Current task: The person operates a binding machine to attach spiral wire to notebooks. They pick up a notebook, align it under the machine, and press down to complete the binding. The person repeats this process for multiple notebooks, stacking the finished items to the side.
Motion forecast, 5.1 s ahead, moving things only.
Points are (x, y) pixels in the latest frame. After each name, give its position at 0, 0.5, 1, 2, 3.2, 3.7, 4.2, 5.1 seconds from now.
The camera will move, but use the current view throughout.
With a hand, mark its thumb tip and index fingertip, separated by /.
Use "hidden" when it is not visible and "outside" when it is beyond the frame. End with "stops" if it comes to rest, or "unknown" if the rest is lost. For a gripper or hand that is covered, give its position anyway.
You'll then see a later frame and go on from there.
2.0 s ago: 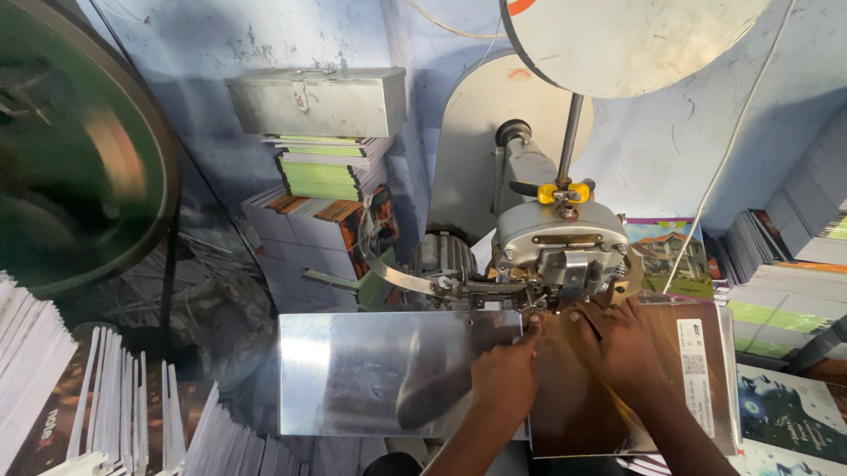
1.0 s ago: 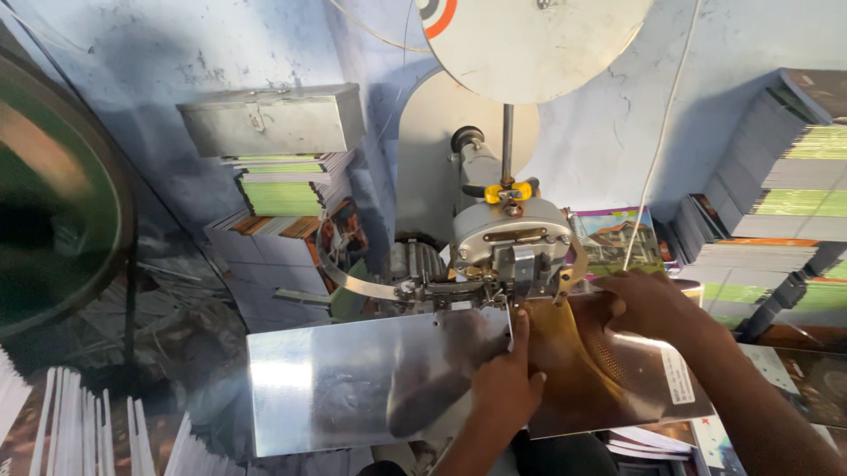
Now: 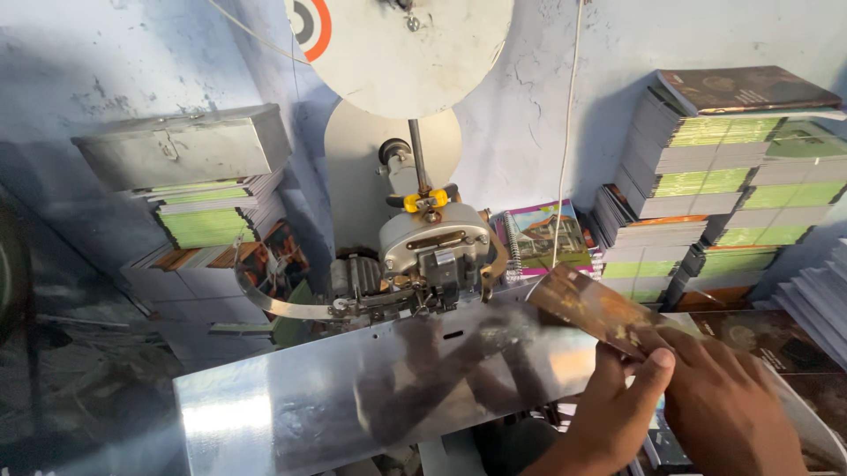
brown noteX notebook with gold brain cover: (675, 350) (634, 293) (627, 296) (731, 325) hidden hidden hidden hidden
left hand: (662, 361)/(650, 335) (591, 311)/(594, 292) (555, 305)/(562, 282) (550, 316)/(535, 299) (554, 333)/(535, 306) (512, 349)/(501, 322) (409, 374)/(401, 344) (330, 383)/(327, 358)
right hand: (667, 380)/(647, 329) (619, 392)/(635, 330) (708, 377)/(697, 344) (789, 390)/(783, 388) (619, 308)/(641, 286) (534, 332)/(540, 304) (451, 367)/(444, 336) (350, 359)/(331, 331)

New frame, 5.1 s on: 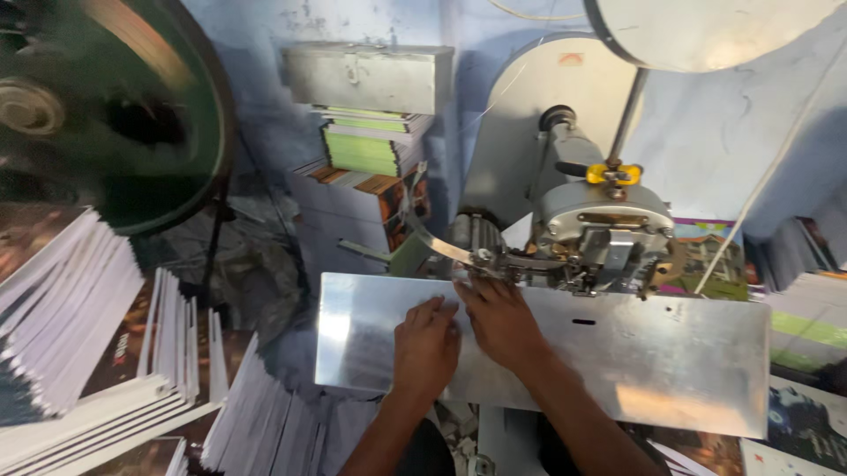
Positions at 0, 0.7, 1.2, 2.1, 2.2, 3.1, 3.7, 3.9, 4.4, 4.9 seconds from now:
brown noteX notebook with gold brain cover: (29, 238) (29, 238) (29, 238) outside outside (133, 362) (310, 312) (355, 320) (382, 336) (395, 342)
left hand: (452, 329)/(453, 306) (220, 311)/(204, 278) (7, 341)/outside (56, 353)/(57, 334) (75, 363)/(76, 337) (252, 411)/(257, 393) (354, 396)/(346, 363) (328, 295)/(309, 240) (353, 281)/(357, 246) (302, 290)/(292, 268)
right hand: (471, 313)/(460, 281) (449, 304)/(454, 275) (449, 306)/(453, 278) (449, 311)/(455, 280) (447, 312)/(454, 280) (259, 348)/(246, 342) (400, 331)/(386, 305) (435, 334)/(422, 307) (465, 342)/(451, 319) (475, 349)/(458, 320)

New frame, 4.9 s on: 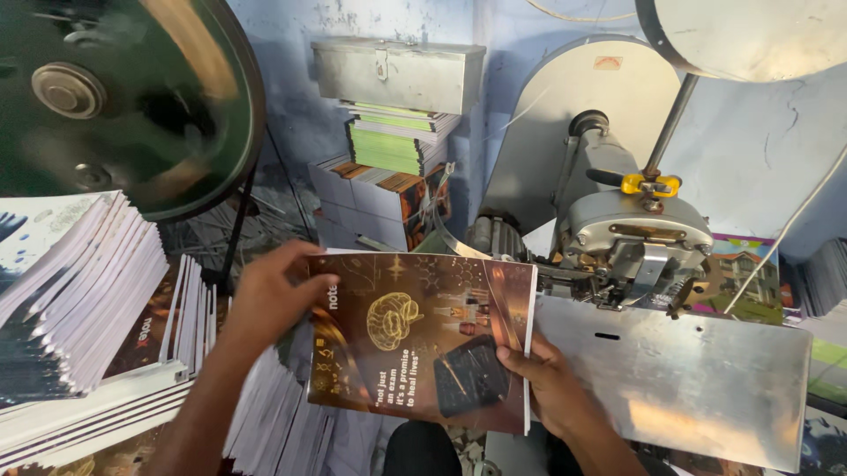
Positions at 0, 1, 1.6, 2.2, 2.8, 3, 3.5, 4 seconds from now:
brown noteX notebook with gold brain cover: (421, 338) (310, 331) (314, 309) (389, 333) (428, 346) (444, 349) (501, 357) (542, 362)
left hand: (332, 280)/(324, 258) (250, 388)/(253, 353) (171, 326)/(222, 321) (306, 290)/(315, 287) (366, 289)/(358, 298) (380, 291)/(365, 298) (430, 300)/(413, 305) (469, 308)/(448, 313)
right hand: (501, 351)/(485, 321) (451, 355)/(446, 309) (423, 369)/(411, 355) (475, 318)/(465, 318) (511, 316)/(517, 330) (528, 317)/(537, 336) (588, 323)/(591, 340) (632, 336)/(655, 344)

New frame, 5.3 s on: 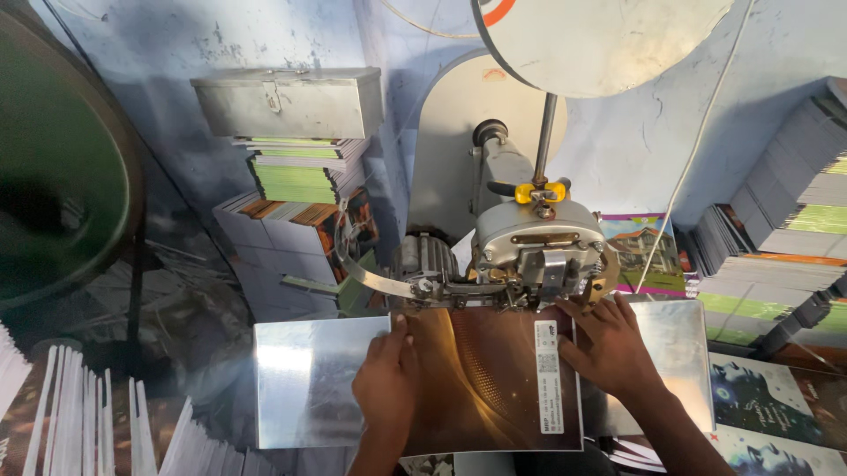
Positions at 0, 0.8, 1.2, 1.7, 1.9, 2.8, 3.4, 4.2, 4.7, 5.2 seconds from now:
brown noteX notebook with gold brain cover: (487, 379) (542, 380) (547, 380) (571, 379) (578, 378) (600, 377) (610, 376) (674, 349) (789, 378) (772, 332)
left hand: (409, 339)/(403, 316) (459, 341)/(458, 321) (466, 343)/(464, 322) (485, 347)/(488, 328) (496, 348)/(497, 328) (515, 355)/(515, 320) (528, 378)/(517, 319) (665, 381)/(611, 356) (762, 353)/(721, 341) (712, 336)/(717, 328)
right hand: (564, 345)/(562, 298) (563, 337)/(568, 299) (567, 337)/(572, 300) (561, 322)/(559, 304) (544, 327)/(542, 314) (562, 322)/(559, 304) (603, 346)/(600, 299) (689, 343)/(682, 314) (800, 409)/(782, 369) (710, 454)/(753, 386)

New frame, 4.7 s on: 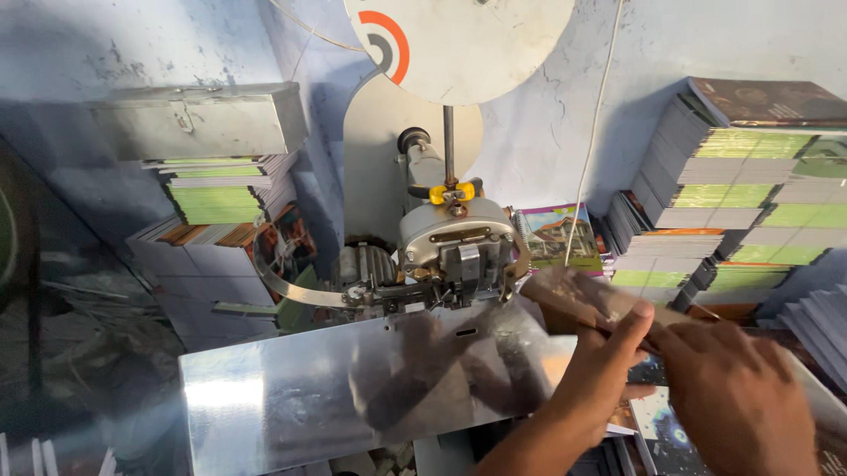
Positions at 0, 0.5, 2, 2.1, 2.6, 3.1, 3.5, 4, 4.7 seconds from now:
brown noteX notebook with gold brain cover: (668, 337) (651, 299) (730, 347) (706, 350) hidden hidden hidden hidden hidden
left hand: (643, 317)/(620, 313) (605, 308)/(611, 301) (535, 347)/(526, 321) (535, 347)/(525, 320) (533, 350)/(525, 323) (531, 352)/(524, 323) (511, 361)/(500, 323) (422, 368)/(415, 335) (336, 381)/(331, 350)
right hand: (678, 362)/(664, 330) (613, 412)/(640, 347) (772, 419)/(762, 399) (742, 417)/(736, 400) (628, 449)/(629, 395) (639, 330)/(662, 318) (542, 349)/(549, 316) (473, 361)/(471, 325) (376, 365)/(355, 340)

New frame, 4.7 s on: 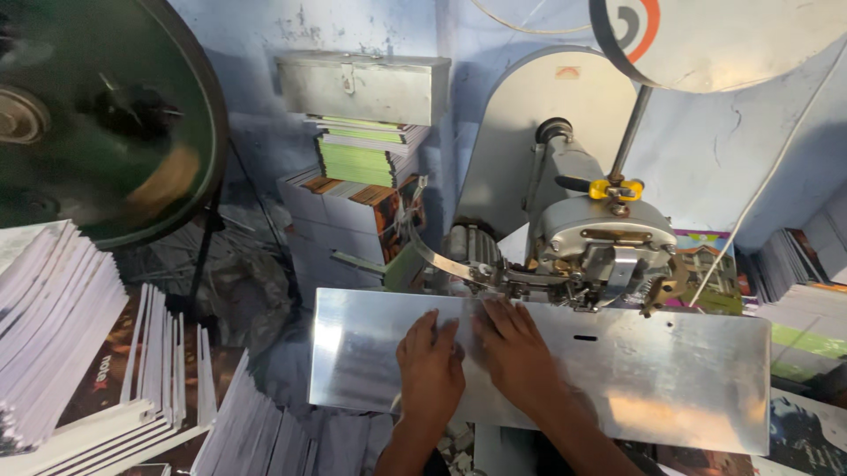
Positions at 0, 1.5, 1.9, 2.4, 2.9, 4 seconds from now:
blue and white notebook with face cover: (19, 246) (19, 246) outside outside (49, 371) (327, 336)
left hand: (453, 352)/(454, 321) (7, 360)/outside (16, 366)/outside (76, 372)/(66, 338) (200, 406)/(197, 367) (304, 286)/(299, 248)
right hand: (491, 348)/(476, 319) (411, 318)/(416, 292) (413, 319)/(418, 293) (410, 316)/(418, 290) (258, 319)/(237, 346) (419, 334)/(406, 320)

